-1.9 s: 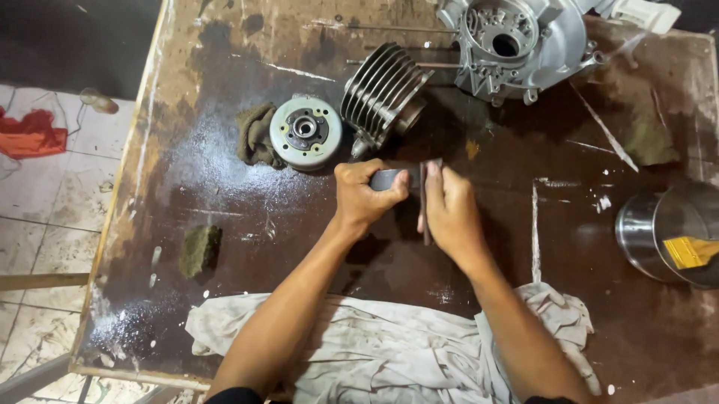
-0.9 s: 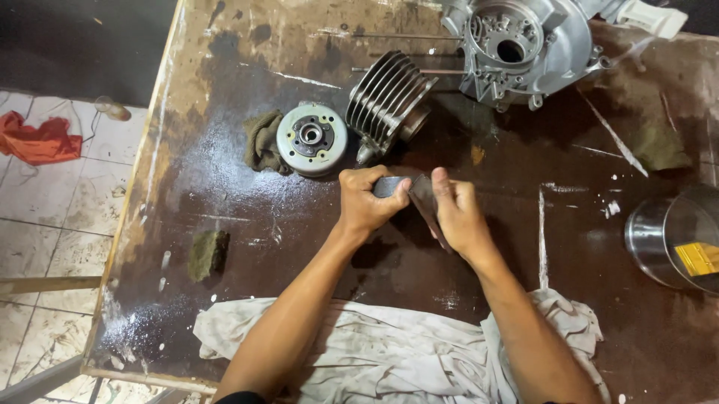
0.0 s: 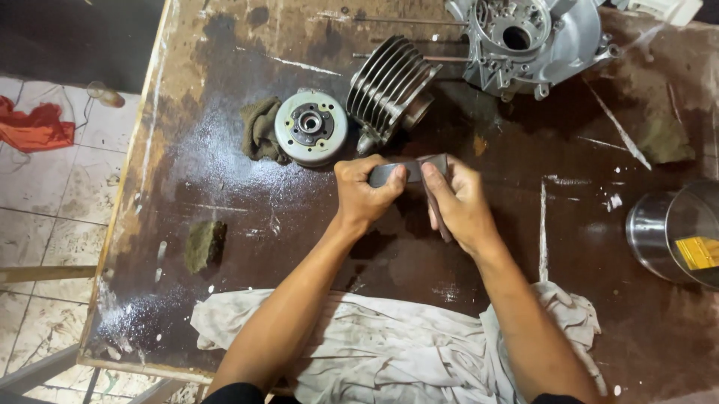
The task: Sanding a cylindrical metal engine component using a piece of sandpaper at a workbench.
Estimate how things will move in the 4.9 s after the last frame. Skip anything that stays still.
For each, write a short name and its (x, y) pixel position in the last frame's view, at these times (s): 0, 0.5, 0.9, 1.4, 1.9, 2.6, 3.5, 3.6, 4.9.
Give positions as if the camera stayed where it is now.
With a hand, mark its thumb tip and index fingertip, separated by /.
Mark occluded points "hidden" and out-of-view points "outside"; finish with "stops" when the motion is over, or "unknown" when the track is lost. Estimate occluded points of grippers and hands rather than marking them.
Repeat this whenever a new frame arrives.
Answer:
folded reddish-brown sandpaper: (435, 193) (434, 194) (431, 188) (434, 198) (443, 200) (435, 185) (435, 186) (435, 186) (442, 180)
right hand: (428, 167)/(418, 177) (430, 166)/(429, 201) (430, 158)/(421, 191) (431, 164)/(422, 194) (438, 171)/(432, 195) (430, 164)/(446, 186) (434, 154)/(447, 179) (434, 154)/(448, 180) (445, 160)/(475, 140)

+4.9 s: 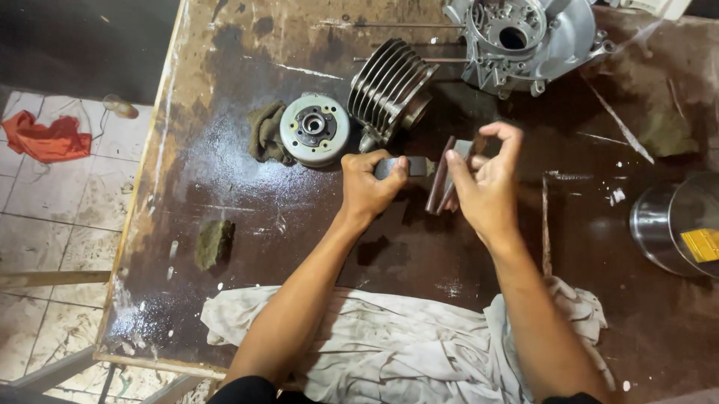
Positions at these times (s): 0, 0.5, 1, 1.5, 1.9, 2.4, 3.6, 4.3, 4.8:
folded reddish-brown sandpaper: (446, 175) (433, 179) (448, 174) (446, 183) (451, 181) (440, 192) (434, 191) (435, 172) (436, 179)
right hand: (449, 156)/(478, 135) (440, 174)/(435, 158) (447, 161)/(446, 137) (436, 163)/(433, 171) (447, 169)/(456, 152) (434, 169)/(440, 154) (434, 168)/(447, 173) (434, 168)/(446, 145) (432, 177)/(434, 165)

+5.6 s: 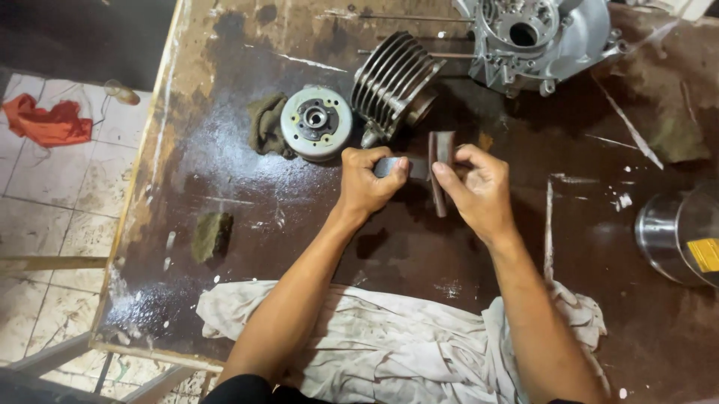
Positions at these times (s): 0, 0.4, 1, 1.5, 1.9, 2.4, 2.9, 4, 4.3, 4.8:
folded reddish-brown sandpaper: (439, 171) (435, 175) (436, 172) (477, 154) (443, 175) (436, 178) (443, 168) (433, 177) stops
right hand: (438, 167)/(442, 165) (432, 171)/(439, 166) (434, 165)/(437, 178) (477, 144)/(470, 150) (435, 168)/(444, 164) (435, 156)/(457, 182) (444, 141)/(457, 171) (426, 181)/(423, 158) (425, 185)/(428, 177) (412, 197)/(426, 173)

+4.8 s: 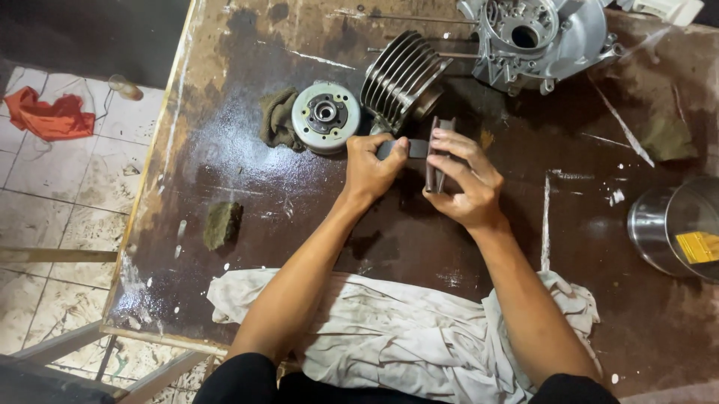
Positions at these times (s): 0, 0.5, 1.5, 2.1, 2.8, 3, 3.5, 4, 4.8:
folded reddish-brown sandpaper: (437, 156) (439, 158) (446, 146) (448, 147) (489, 133) (480, 133) (453, 132) (444, 141) (455, 131)
right hand: (417, 181)/(431, 157) (417, 185)/(433, 165) (442, 156)/(445, 152) (437, 168)/(441, 136) (453, 150)/(458, 138) (449, 156)/(448, 148) (435, 160)/(439, 150) (427, 167)/(429, 154) (435, 155)/(441, 148)

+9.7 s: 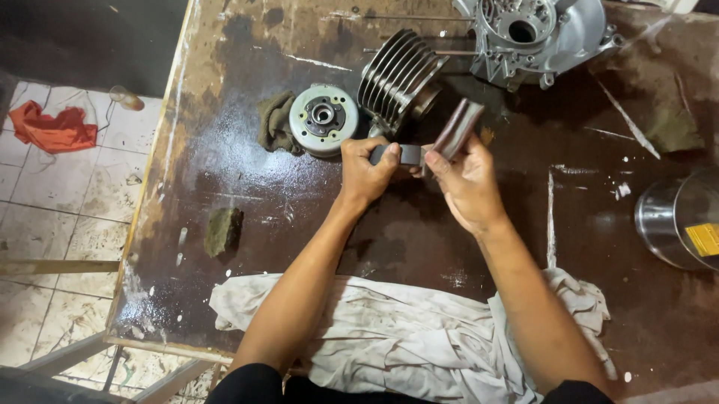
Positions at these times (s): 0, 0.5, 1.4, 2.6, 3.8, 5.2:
folded reddish-brown sandpaper: (452, 135) (432, 133) (438, 154) (436, 134) (441, 133) (437, 156)
left hand: (397, 145)/(388, 155) (401, 143)/(391, 153) (408, 157)/(396, 162) (402, 145)/(391, 153) stops
right hand: (430, 156)/(436, 138) (437, 151)/(439, 147) (436, 165)/(423, 173) (430, 139)/(422, 142) (445, 134)/(431, 149) (433, 149)/(421, 161)

